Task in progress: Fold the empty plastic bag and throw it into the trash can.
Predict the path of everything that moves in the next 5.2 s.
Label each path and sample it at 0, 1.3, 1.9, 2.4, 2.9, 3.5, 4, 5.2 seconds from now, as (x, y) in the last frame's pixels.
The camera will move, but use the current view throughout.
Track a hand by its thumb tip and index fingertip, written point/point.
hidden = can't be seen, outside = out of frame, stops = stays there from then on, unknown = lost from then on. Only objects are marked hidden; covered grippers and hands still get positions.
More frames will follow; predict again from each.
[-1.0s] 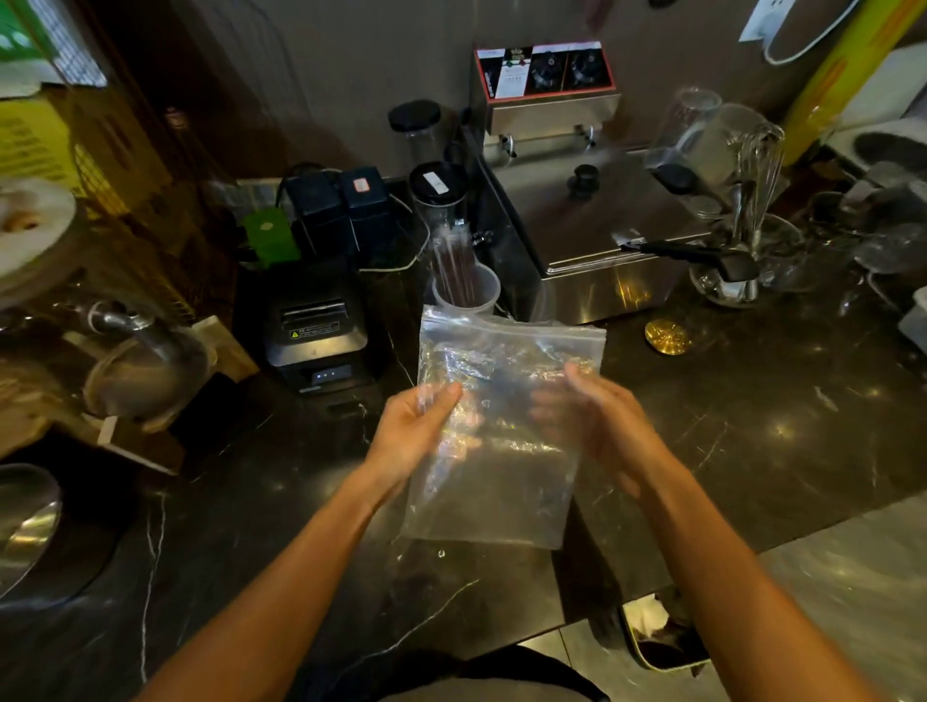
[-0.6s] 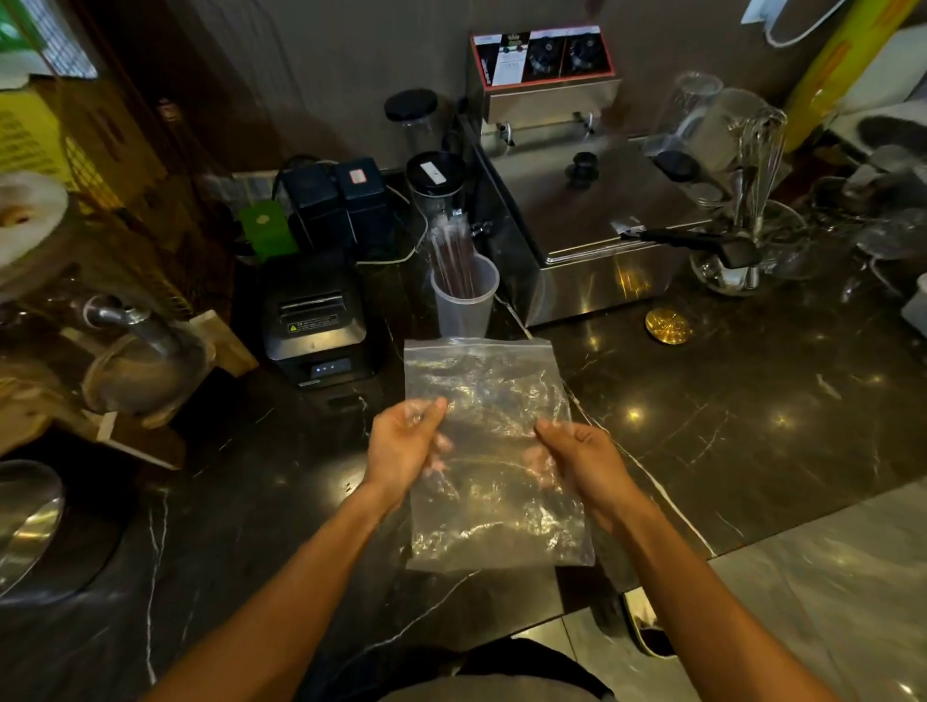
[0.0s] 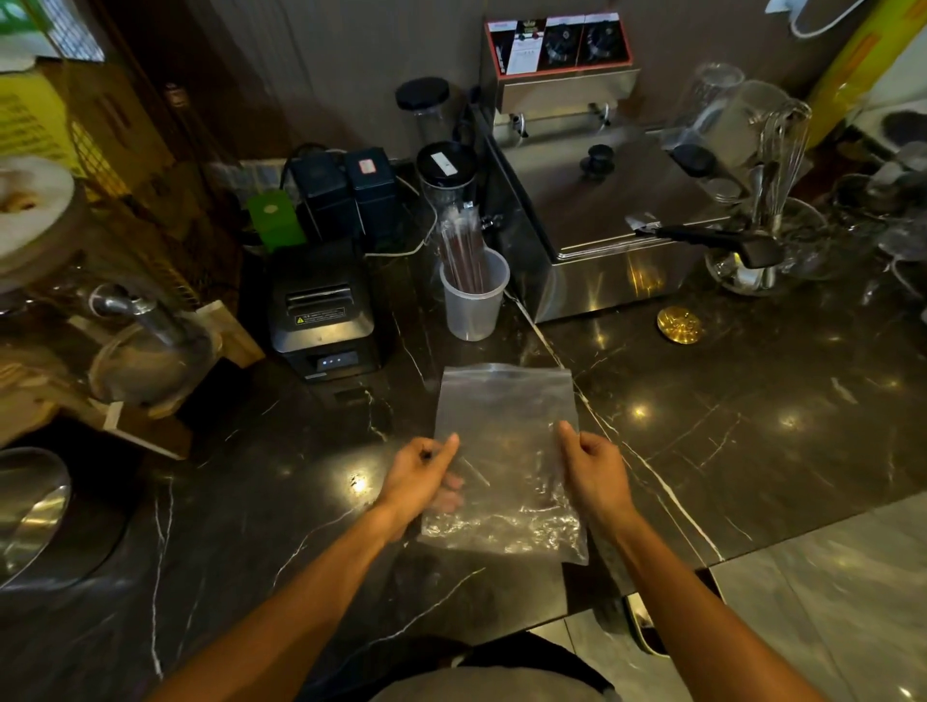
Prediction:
clear plastic zip bag: (505, 460) (503, 460) (508, 442) (504, 472) (497, 476) (514, 418) (525, 425) (580, 476)
left hand: (454, 439)/(447, 453) (462, 445)/(468, 451) (455, 438)/(469, 422) (438, 410)/(459, 407) (481, 421)/(491, 412) (489, 430)/(493, 418) (489, 411)/(500, 418) (539, 421)/(553, 412)
right hand: (563, 425)/(549, 455) (563, 441)/(550, 456) (568, 434)/(554, 420) (578, 440)/(572, 440) (534, 439)/(525, 425) (542, 412)/(532, 411) (568, 429)/(560, 436) (620, 496)/(608, 495)

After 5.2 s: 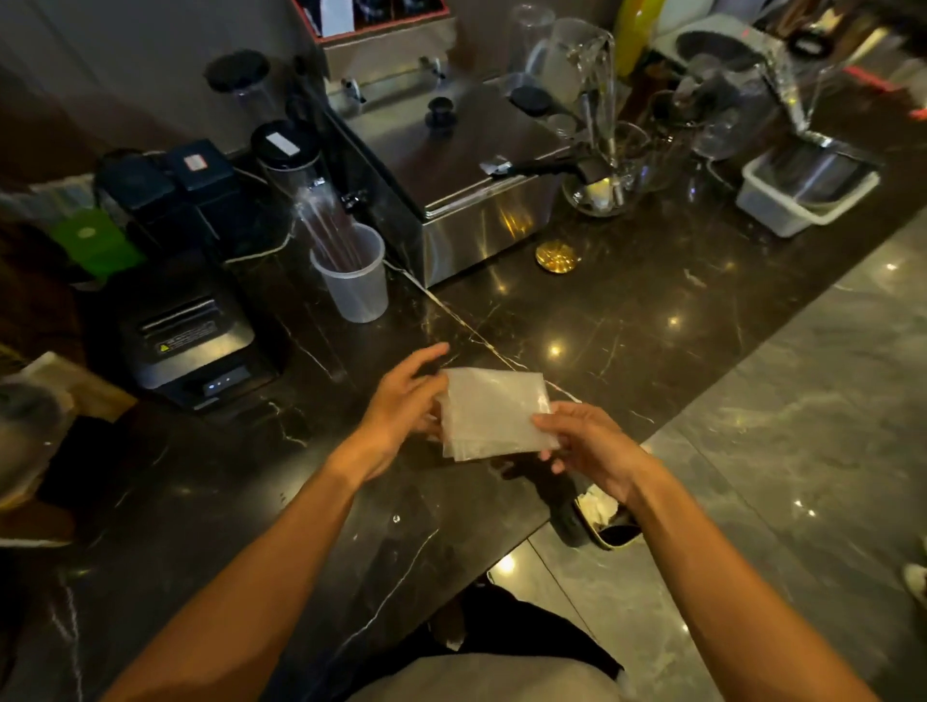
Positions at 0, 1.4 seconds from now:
clear plastic zip bag: (497, 414) (661, 510)
left hand: (447, 375)/(458, 363) (644, 520)/(640, 521)
right hand: (535, 419)/(527, 423) (688, 530)/(689, 524)

